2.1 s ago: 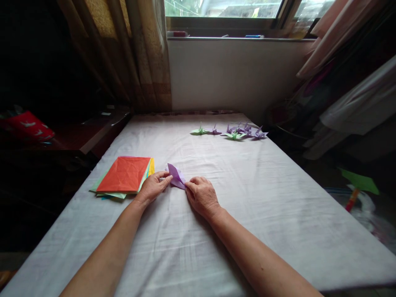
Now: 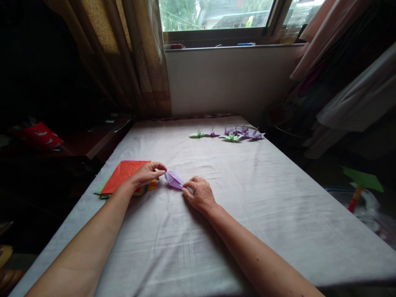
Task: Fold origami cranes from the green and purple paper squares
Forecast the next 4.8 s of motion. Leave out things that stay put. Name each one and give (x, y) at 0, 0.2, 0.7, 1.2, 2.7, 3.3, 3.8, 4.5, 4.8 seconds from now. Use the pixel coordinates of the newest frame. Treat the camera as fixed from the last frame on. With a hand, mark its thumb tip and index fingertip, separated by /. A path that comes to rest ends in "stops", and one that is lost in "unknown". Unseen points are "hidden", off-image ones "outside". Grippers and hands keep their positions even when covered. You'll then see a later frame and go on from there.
left hand: (167, 174)/(166, 173) (168, 174)/(166, 173) (169, 174)/(167, 175) (176, 185)/(180, 182) (170, 180)/(174, 181) (173, 182)/(175, 180) (170, 181)/(174, 181) (167, 179)/(171, 178) (173, 182)/(179, 175)
right hand: (183, 189)/(182, 188) (182, 188)/(184, 189) (183, 186)/(183, 188) (184, 185)/(184, 187) (176, 185)/(178, 185) (175, 182)/(178, 185) (179, 182)/(178, 183) stops

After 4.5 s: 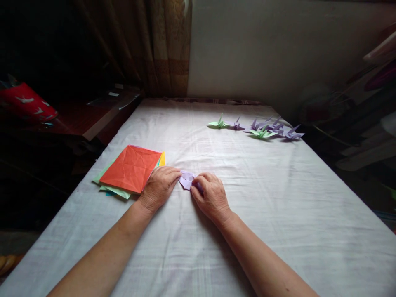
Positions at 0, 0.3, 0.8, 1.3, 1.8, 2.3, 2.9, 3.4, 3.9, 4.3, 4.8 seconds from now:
partly folded purple origami paper: (187, 180) (190, 183) (189, 182) (195, 187) (191, 186) (194, 188) (198, 185) (204, 184) stops
left hand: (180, 177)/(183, 176) (187, 182)/(194, 174) (184, 175)/(182, 176) (189, 181)/(186, 184) (183, 176)/(181, 175) (189, 195)/(195, 185) (191, 183)/(195, 178) (201, 200)/(201, 190) (200, 200)/(199, 199) (199, 200)/(202, 199) (199, 205)/(208, 195)
right hand: (193, 186)/(192, 186) (195, 186)/(194, 184) (197, 186)/(197, 181) (204, 187)/(204, 185) (204, 185)/(204, 188) (203, 185)/(203, 187) (207, 185)/(207, 191) (211, 185)/(210, 185) (214, 183)/(214, 192) (215, 180)/(214, 190) (211, 170)/(211, 177)

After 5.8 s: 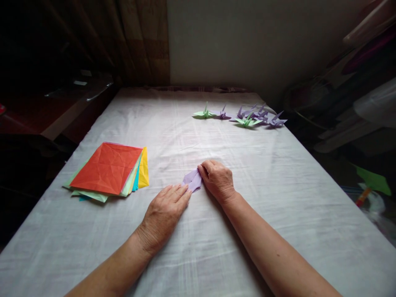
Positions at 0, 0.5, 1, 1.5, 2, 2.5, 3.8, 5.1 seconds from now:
left hand: (185, 201)/(191, 192) (186, 194)/(194, 185) (186, 195)/(195, 186) (186, 196)/(193, 185) (187, 217)/(190, 191) (188, 219)/(190, 191) (192, 196)/(197, 185) (180, 185)/(186, 182)
right hand: (199, 166)/(203, 170) (201, 185)/(200, 187) (201, 185)/(202, 192) (192, 191)/(187, 176) (195, 192)/(193, 174) (192, 192)/(192, 173) (199, 183)/(199, 165) (201, 182)/(196, 174)

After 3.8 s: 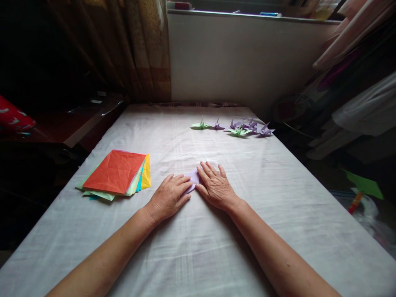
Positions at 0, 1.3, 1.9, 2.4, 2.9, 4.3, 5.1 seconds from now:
left hand: (189, 197)/(194, 187) (179, 186)/(184, 184) (184, 186)/(184, 186) (181, 183)/(181, 186) (182, 182)/(180, 186) (179, 183)/(179, 183) (187, 192)/(189, 181)
right hand: (196, 185)/(196, 169) (198, 184)/(193, 177) (191, 185)/(189, 187) (192, 180)/(194, 184) (193, 179)/(193, 182) (196, 182)/(197, 183) (198, 188)/(197, 190)

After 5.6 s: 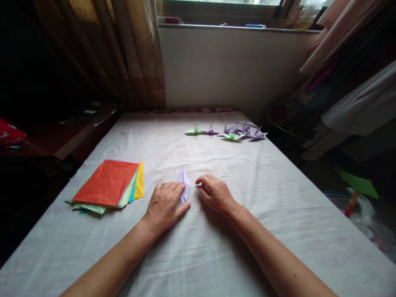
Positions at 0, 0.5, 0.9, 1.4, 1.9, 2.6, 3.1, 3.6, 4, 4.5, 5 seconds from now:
partly folded purple origami paper: (184, 186) (178, 188) (179, 189) (178, 189) (177, 190) (177, 190) (177, 189) (179, 190) (180, 190) (180, 191) (179, 194)
left hand: (188, 203)/(186, 189) (170, 193)/(174, 195) (169, 197)/(177, 190) (175, 197)/(178, 196) (175, 196)/(176, 195) (173, 194)/(173, 192) (172, 194)/(172, 189) (170, 195)/(178, 186) (175, 199)/(179, 190) (174, 193)/(175, 189) (173, 198)/(176, 194)
right hand: (201, 187)/(196, 185) (187, 193)/(181, 186) (183, 196)/(182, 197) (182, 197)/(179, 196) (182, 194)/(180, 195) (183, 190)/(185, 193) (178, 192)/(183, 189) (188, 189)/(187, 190) (184, 198)/(181, 189) (188, 193)/(182, 186) (186, 189)/(182, 189)

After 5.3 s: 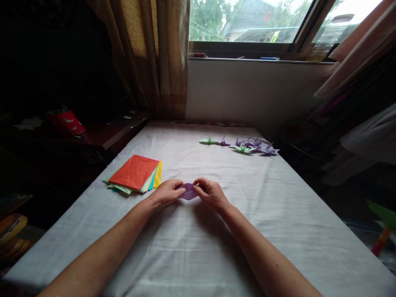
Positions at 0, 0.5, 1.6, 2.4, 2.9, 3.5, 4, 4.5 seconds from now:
left hand: (184, 191)/(185, 194) (183, 188)/(186, 185) (186, 195)/(185, 198) (185, 194)/(183, 196) (186, 194)/(183, 195) (185, 194)/(184, 195) (181, 192)/(186, 192) (187, 200)/(189, 194)
right hand: (195, 187)/(192, 187) (196, 187)/(196, 189) (193, 197)/(192, 196) (193, 192)/(196, 197) (193, 193)/(196, 197) (194, 193)/(197, 194) (196, 193)/(194, 190) (197, 193)/(196, 189)

